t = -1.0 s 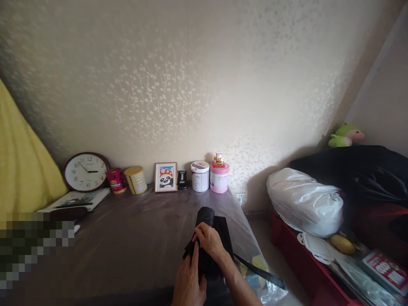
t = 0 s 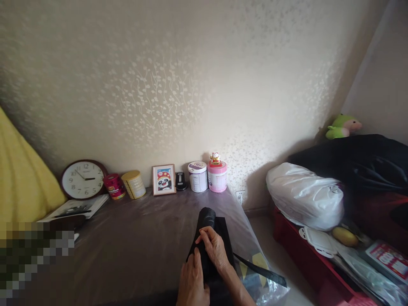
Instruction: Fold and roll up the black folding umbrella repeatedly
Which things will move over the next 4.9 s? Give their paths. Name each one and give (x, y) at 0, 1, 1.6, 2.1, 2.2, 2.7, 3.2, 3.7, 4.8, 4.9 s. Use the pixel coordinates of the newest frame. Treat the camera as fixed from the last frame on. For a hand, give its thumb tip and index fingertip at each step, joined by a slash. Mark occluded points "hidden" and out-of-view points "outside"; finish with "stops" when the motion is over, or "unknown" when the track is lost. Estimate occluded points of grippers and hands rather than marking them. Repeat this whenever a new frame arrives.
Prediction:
left hand: (197, 287)/(196, 250) (194, 287)/(188, 253) (194, 287)/(188, 256) (193, 285)/(186, 256) (194, 284)/(186, 255) (194, 281)/(186, 256) (194, 283)/(186, 255) (194, 283)/(186, 256) (196, 271)/(189, 249) (195, 272)/(188, 250)
right hand: (203, 230)/(199, 235) (194, 234)/(190, 237) (190, 236)/(185, 240) (194, 216)/(190, 218) (200, 213)/(197, 210) (224, 230)/(224, 228) (213, 226)/(212, 223) (196, 229)/(197, 222) (186, 239)/(183, 243) (188, 239)/(183, 241)

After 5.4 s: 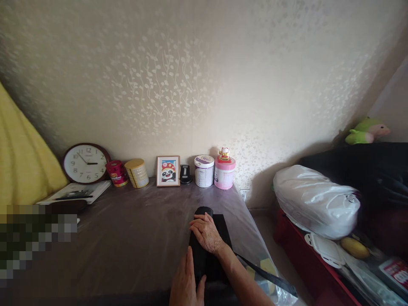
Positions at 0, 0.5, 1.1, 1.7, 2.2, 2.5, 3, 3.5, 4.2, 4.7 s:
right hand: (193, 227)/(188, 231) (208, 212)/(206, 207) (230, 232)/(226, 230) (219, 235)/(220, 228) (199, 233)/(198, 226) (194, 237)/(194, 229) (192, 242)/(192, 231) (192, 245)/(187, 234) (198, 220)/(192, 214) (219, 234)/(211, 224)

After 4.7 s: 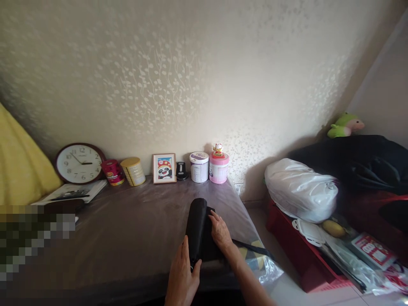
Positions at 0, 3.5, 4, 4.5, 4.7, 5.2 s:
black folding umbrella: (198, 231) (201, 241) (203, 239) stops
right hand: (215, 224)/(207, 215) (203, 222)/(206, 216) (208, 223)/(208, 218) (204, 225)/(207, 219) (205, 224)/(206, 223) (203, 227)/(206, 224)

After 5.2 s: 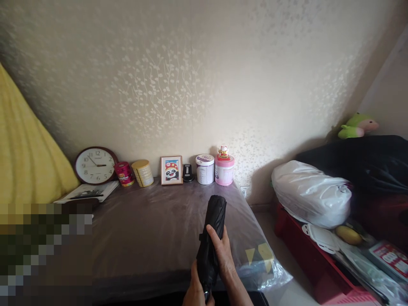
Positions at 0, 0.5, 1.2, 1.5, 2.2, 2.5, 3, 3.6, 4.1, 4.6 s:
left hand: (208, 295)/(194, 261) (214, 294)/(200, 257) (211, 295)/(198, 255) (218, 289)/(209, 263) (215, 295)/(202, 258) (205, 295)/(196, 252) (207, 268)/(195, 238) (199, 266)/(201, 239) (199, 267)/(204, 241) (199, 270)/(194, 244)

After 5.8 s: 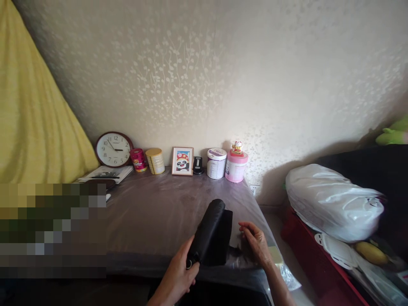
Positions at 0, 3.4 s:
black folding umbrella: (208, 233) (236, 228)
left hand: (194, 261)/(195, 235) (226, 256)/(217, 226)
right hand: (242, 226)/(239, 225) (285, 229)/(279, 227)

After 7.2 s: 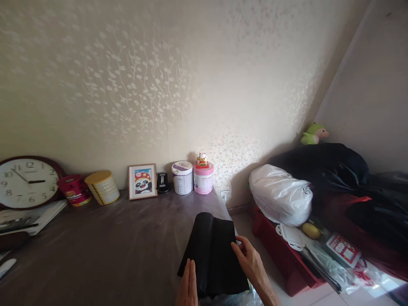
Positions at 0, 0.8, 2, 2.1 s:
left hand: (192, 296)/(192, 259) (185, 301)/(192, 261) unknown
right hand: (234, 243)/(234, 240) (220, 238)/(218, 239) (190, 243)/(184, 247) (190, 245)/(184, 249)

